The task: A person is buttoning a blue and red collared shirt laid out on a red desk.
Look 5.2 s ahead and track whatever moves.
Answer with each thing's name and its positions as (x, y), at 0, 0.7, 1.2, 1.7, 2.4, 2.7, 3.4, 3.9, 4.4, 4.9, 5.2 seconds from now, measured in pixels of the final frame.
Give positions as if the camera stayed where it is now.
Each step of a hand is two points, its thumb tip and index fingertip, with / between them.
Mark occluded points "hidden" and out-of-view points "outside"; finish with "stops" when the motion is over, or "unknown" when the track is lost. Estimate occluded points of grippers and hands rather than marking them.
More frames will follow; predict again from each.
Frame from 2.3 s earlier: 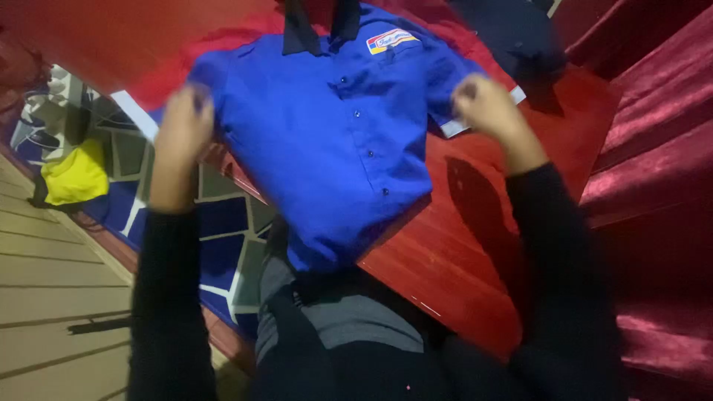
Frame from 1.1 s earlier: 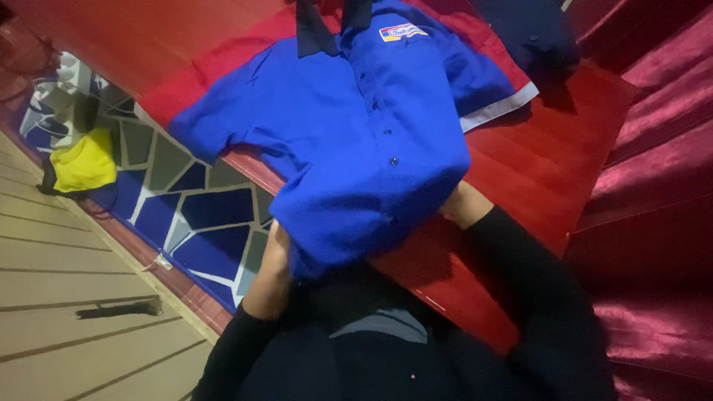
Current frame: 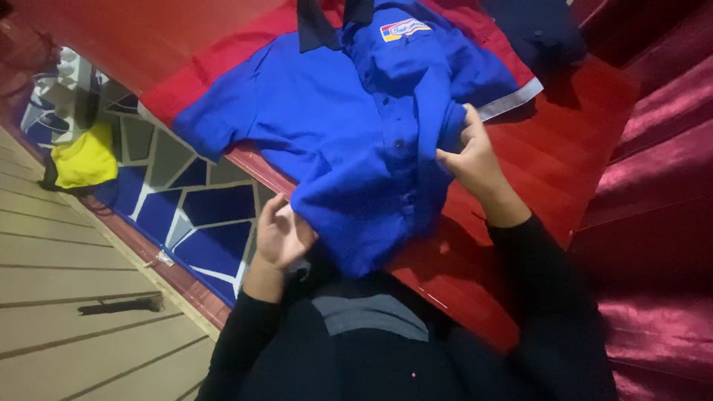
blue and red collared shirt: (351, 117) (357, 132) (379, 193) stops
left hand: (281, 195)/(315, 186) (181, 261)/(159, 217) (68, 274)/(90, 263) (359, 170)/(346, 159) (361, 148)/(352, 145) (357, 147)/(351, 146) (358, 150)/(352, 146) (358, 151)/(352, 146) (358, 151)/(354, 145) (356, 149)/(349, 146) (355, 148)/(348, 144)
right hand: (429, 152)/(439, 110) (590, 172)/(604, 155) (636, 276)/(632, 244) (448, 131)/(454, 136) (369, 152)/(372, 143) (367, 151)/(371, 142) (366, 154)/(372, 146) stops

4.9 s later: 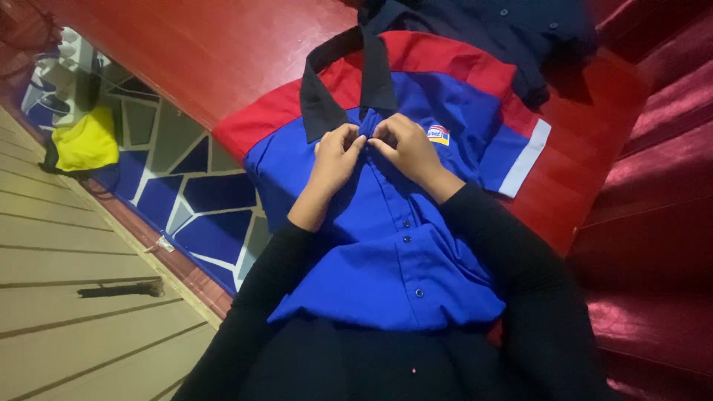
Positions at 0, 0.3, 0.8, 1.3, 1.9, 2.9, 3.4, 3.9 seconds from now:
left hand: (364, 140)/(356, 137) (362, 138)/(356, 135) (362, 137)/(357, 134) (354, 127)/(351, 128) (341, 123)/(352, 130) (331, 130)/(341, 125) (366, 174)/(355, 175) (370, 174)/(361, 173)
right hand: (372, 144)/(380, 137) (370, 147)/(377, 138) (370, 145)/(375, 139) (381, 178)/(386, 169) (378, 185)/(385, 177) (376, 180)/(383, 174) stops

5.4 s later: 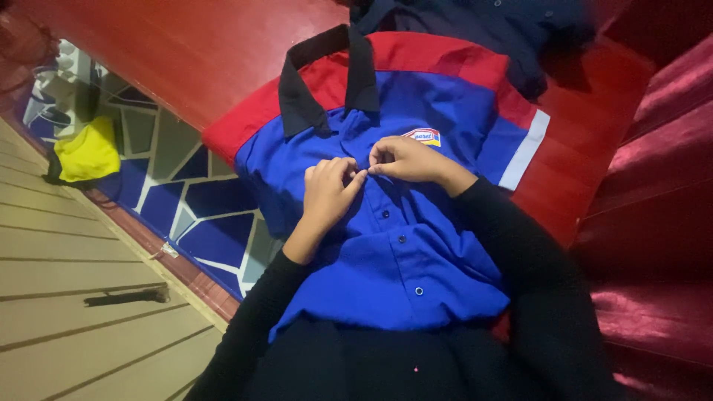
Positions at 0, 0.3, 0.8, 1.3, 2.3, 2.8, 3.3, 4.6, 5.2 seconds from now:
left hand: (365, 176)/(355, 171) (366, 176)/(353, 172) (363, 175)/(354, 170) (364, 175)/(353, 171) (364, 175)/(355, 174) (364, 174)/(355, 172) (362, 172)/(355, 167) (354, 173)/(349, 166) (351, 172)/(327, 134)
right hand: (372, 173)/(377, 168) (372, 174)/(376, 168) (371, 174)/(375, 169) (370, 174)/(375, 169) (371, 175)/(377, 169) (368, 175)/(375, 166) (367, 173)/(376, 164) (376, 175)/(381, 166) (409, 205)/(401, 149)

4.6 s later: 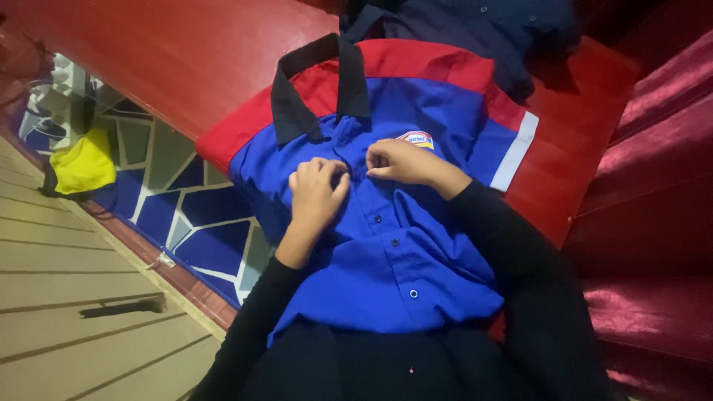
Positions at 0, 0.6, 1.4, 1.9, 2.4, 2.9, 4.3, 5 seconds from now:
blue and red collared shirt: (367, 188) (367, 189) (367, 170) stops
left hand: (347, 178)/(342, 171) (344, 177)/(320, 140) (335, 142)/(333, 126) (356, 173)/(346, 171) (354, 175)/(346, 172) (354, 175)/(345, 172) (353, 173)/(346, 171) (325, 167)/(338, 174)
right hand: (370, 179)/(375, 170) (402, 208)/(394, 153) (375, 161)/(377, 131) (364, 179)/(367, 167) (363, 179)/(366, 170) (363, 177)/(368, 171) (362, 178)/(369, 169) (392, 195)/(401, 177)

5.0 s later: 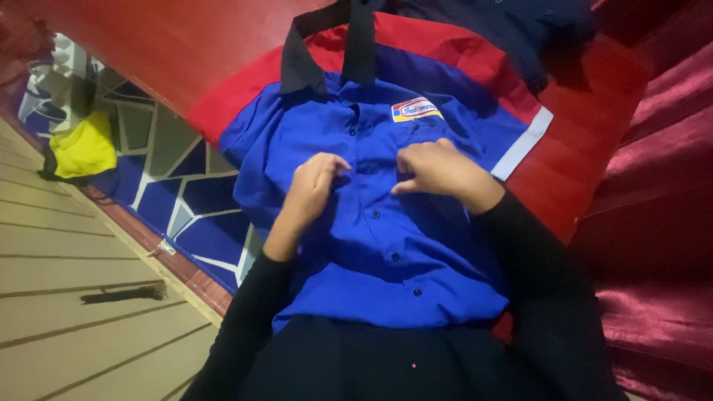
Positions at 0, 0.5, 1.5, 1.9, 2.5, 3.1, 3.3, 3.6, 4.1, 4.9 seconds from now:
blue and red collared shirt: (370, 168) (370, 168) (372, 166) (356, 150) stops
left hand: (331, 161)/(344, 168) (269, 176)/(245, 173) (219, 128)/(227, 137) (247, 82)/(231, 72) (363, 127)/(349, 115) (357, 125)/(352, 120) (357, 127)/(352, 121) (356, 129)/(352, 121) (361, 134)/(350, 129) (360, 133)/(351, 124)
right hand: (397, 192)/(407, 173) (431, 137)/(446, 129) (477, 85)/(491, 86) (469, 54)/(486, 41) (371, 131)/(377, 122) (371, 131)/(375, 124) (368, 132)/(374, 127) stops

